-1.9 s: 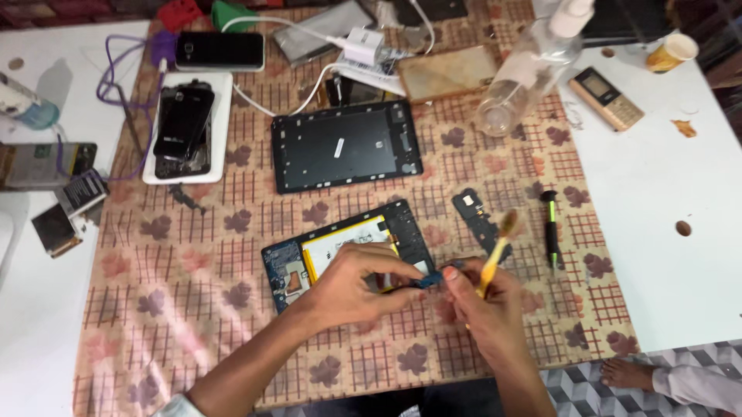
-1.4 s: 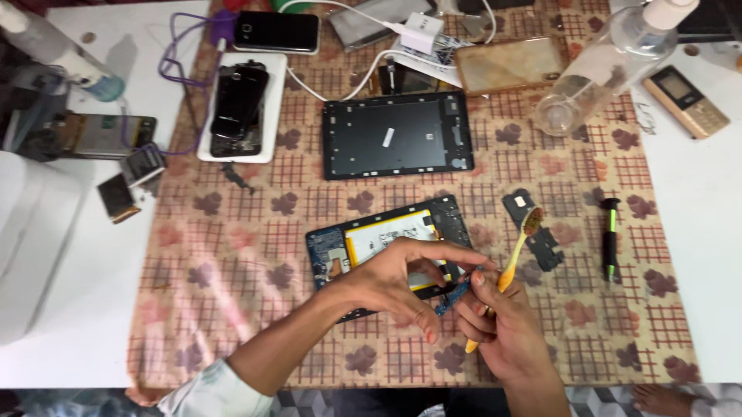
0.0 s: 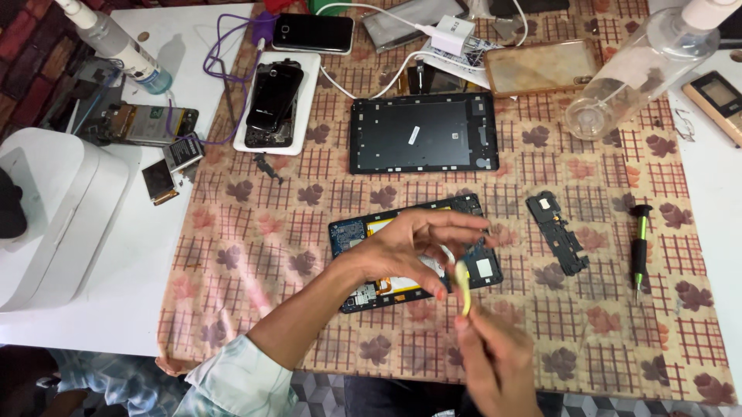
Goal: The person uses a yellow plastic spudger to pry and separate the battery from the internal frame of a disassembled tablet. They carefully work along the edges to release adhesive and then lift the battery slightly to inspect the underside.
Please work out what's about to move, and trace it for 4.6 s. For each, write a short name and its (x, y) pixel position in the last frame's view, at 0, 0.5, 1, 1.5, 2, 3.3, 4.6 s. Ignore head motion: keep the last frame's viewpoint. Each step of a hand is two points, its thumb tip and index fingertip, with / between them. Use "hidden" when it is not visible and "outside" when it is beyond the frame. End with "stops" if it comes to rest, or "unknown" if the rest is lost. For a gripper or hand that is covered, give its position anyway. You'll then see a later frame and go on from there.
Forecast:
yellow toothbrush: (466, 306) (458, 319) (458, 323) (466, 315) (469, 311) (478, 307) (460, 266)
small blue circuit board: (470, 254) (468, 261) (468, 268) (470, 267) (474, 262) (457, 276) (433, 258)
left hand: (440, 298)/(483, 226) (437, 298)/(482, 228) (437, 304)/(483, 234) (438, 307)/(488, 237) (441, 307)/(487, 236) (430, 302)/(485, 239) (404, 187)/(508, 224)
right hand: (462, 321)/(459, 291) (464, 326)/(461, 302) (461, 326)/(462, 300) (465, 324)/(465, 294) (463, 330)/(459, 300) (476, 320)/(475, 294) (443, 272)/(458, 247)

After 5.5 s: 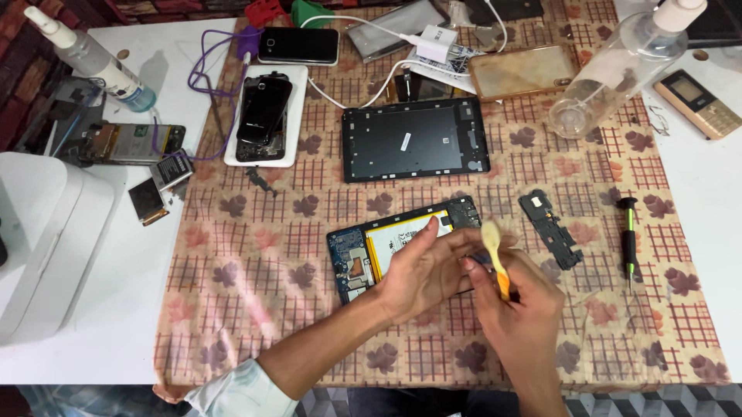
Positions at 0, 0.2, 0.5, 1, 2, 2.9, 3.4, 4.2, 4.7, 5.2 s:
yellow toothbrush: (502, 278) (471, 290) (459, 295) (491, 285) (453, 286) (447, 292) (424, 315) (409, 302) (409, 294) (405, 302)
small blue circuit board: (480, 258) (468, 255) (434, 249) (435, 254) (435, 268) (413, 245) (412, 243) (412, 251) stops
left hand: (430, 214)/(500, 235) (419, 209)/(494, 227) (405, 196)/(481, 210) (386, 196)/(484, 221) (384, 196)/(462, 222) (343, 182)/(423, 200) (345, 180)/(423, 200) (359, 187)/(438, 211) (362, 190)/(445, 213) (357, 186)/(442, 199)
right hand: (475, 262)/(485, 258) (467, 271)/(471, 267) (445, 290)/(452, 260) (462, 284)/(468, 273) (429, 290)/(444, 258) (446, 314)/(452, 293) (431, 331)/(432, 310) (412, 327)/(412, 289) (409, 328)/(410, 289) (410, 333)/(410, 290)

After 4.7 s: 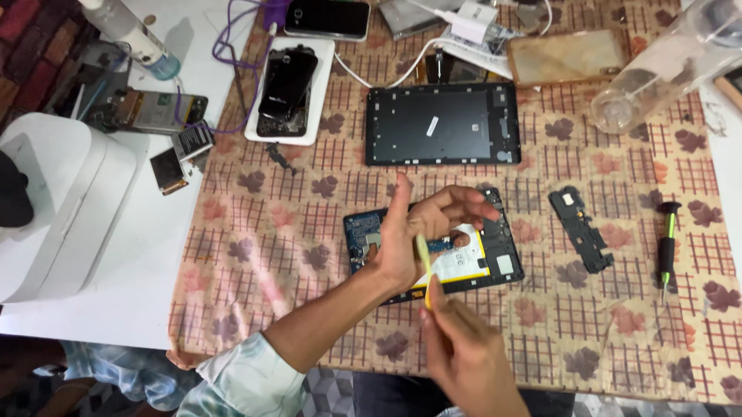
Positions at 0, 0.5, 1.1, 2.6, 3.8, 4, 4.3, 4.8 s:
yellow toothbrush: (429, 285) (424, 293) (429, 287) (439, 300) (436, 295) (433, 298) (430, 303) (447, 285)
left hand: (388, 174)/(473, 205) (383, 170)/(472, 190) (388, 173)/(475, 187) (402, 180)/(482, 185) (394, 175)/(485, 180) (397, 177)/(488, 183) (383, 173)/(474, 171) (377, 168)/(462, 170)
right hand: (426, 320)/(431, 280) (426, 325)/(430, 281) (429, 321)/(435, 276) (444, 330)/(446, 288) (438, 327)/(440, 283) (437, 327)/(442, 282) (436, 329)/(442, 284) (440, 322)/(447, 281)

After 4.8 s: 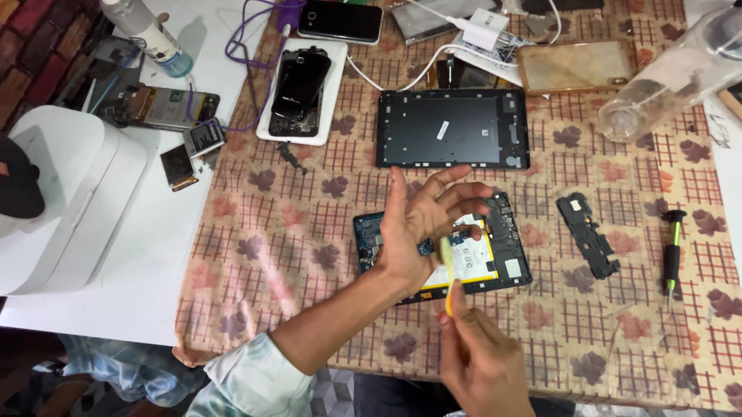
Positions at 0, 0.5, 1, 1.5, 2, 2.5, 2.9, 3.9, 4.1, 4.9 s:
yellow toothbrush: (450, 287) (447, 290) (445, 291) (439, 295) (443, 281) (436, 291) (447, 278) (467, 407) (469, 408) (443, 264)
small blue circuit board: (448, 240) (447, 238) (445, 239) (450, 251) (453, 249) (451, 250) (450, 247) (442, 244) (436, 236) (431, 239)
left hand: (386, 169)/(468, 174) (386, 170)/(466, 176) (386, 169)/(466, 176) (400, 177)/(490, 186) (397, 176)/(488, 185) (399, 178)/(489, 188) (392, 173)/(485, 181) (384, 169)/(477, 173) (379, 167)/(469, 170) (366, 170)/(460, 166)
right hand: (442, 324)/(451, 283) (441, 328)/(446, 285) (442, 332)/(446, 292) (437, 318)/(446, 280) (436, 324)/(443, 282) (435, 326)/(443, 282) (449, 325)/(455, 287) (484, 388)/(484, 376) (496, 390)/(495, 377) (445, 287)/(440, 266)

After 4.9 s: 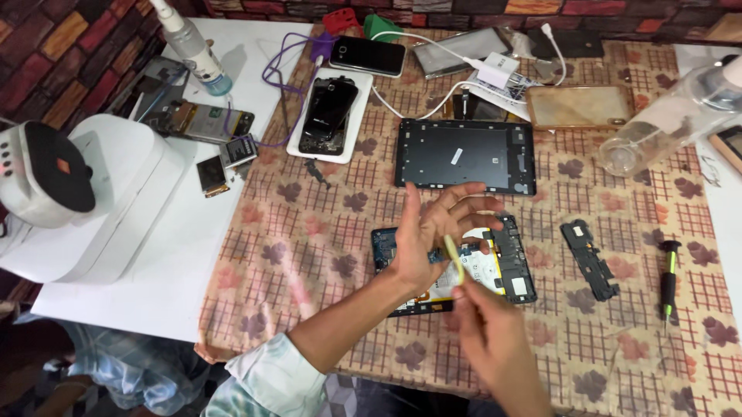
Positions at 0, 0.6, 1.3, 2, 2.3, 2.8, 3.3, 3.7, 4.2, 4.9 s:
yellow toothbrush: (460, 278) (466, 305) (466, 289) (462, 300) (479, 291) (458, 298) (481, 291) (496, 288) (481, 300) (523, 343)
small blue circuit board: (453, 253) (466, 259) (476, 255) (471, 251) (456, 257) (460, 256) (454, 253) (460, 257) (469, 263) (511, 308)
left hand: (401, 185)/(482, 189) (444, 253)/(467, 164) (458, 226)/(463, 172) (458, 233)/(463, 173) (418, 188)/(469, 191) (400, 183)/(490, 202) (389, 185)/(494, 200) (400, 187)/(504, 209) (403, 198)/(511, 216) (399, 261)/(527, 231)
right hand: (461, 299)/(457, 279) (461, 317)/(462, 296) (461, 309)/(460, 292) (462, 317)/(461, 303) (470, 310)/(468, 288) (460, 308)/(463, 299) (474, 302)/(472, 288) (492, 296)/(493, 279) (490, 308)/(492, 288) (520, 356)/(529, 334)

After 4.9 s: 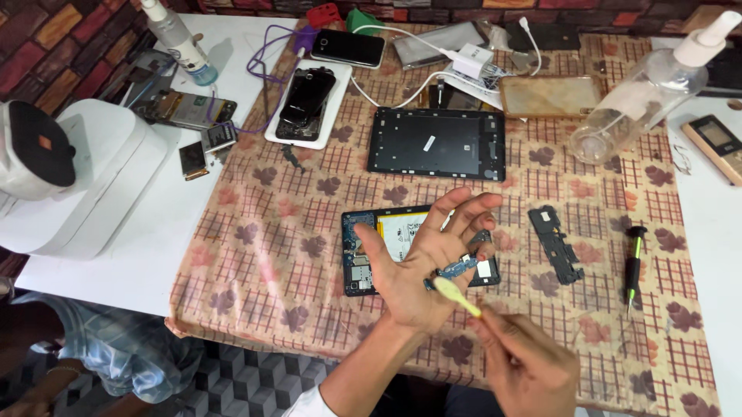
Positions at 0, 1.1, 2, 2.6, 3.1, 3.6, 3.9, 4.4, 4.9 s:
yellow toothbrush: (477, 312) (469, 130) (446, 228) (446, 237) (444, 253) (441, 256) (441, 258) (443, 256) (435, 266)
small blue circuit board: (453, 270) (419, 60) (442, 184) (446, 190) (439, 189) (447, 194) (448, 194) (451, 195) (443, 193)
left hand: (349, 227)/(471, 197) outside (390, 126)/(468, 133) (407, 131)/(479, 143) (389, 130)/(475, 136) (400, 133)/(484, 144) (399, 133)/(484, 143) (411, 137)/(484, 141) (406, 138)/(478, 136)
right hand: (474, 324)/(481, 303) (477, 138)/(461, 112) (446, 248)/(446, 225) (444, 252)/(437, 251) (448, 256)/(435, 266) (441, 259)/(425, 268) (441, 260)/(426, 269) (443, 262)/(427, 270) (434, 264)/(421, 273)

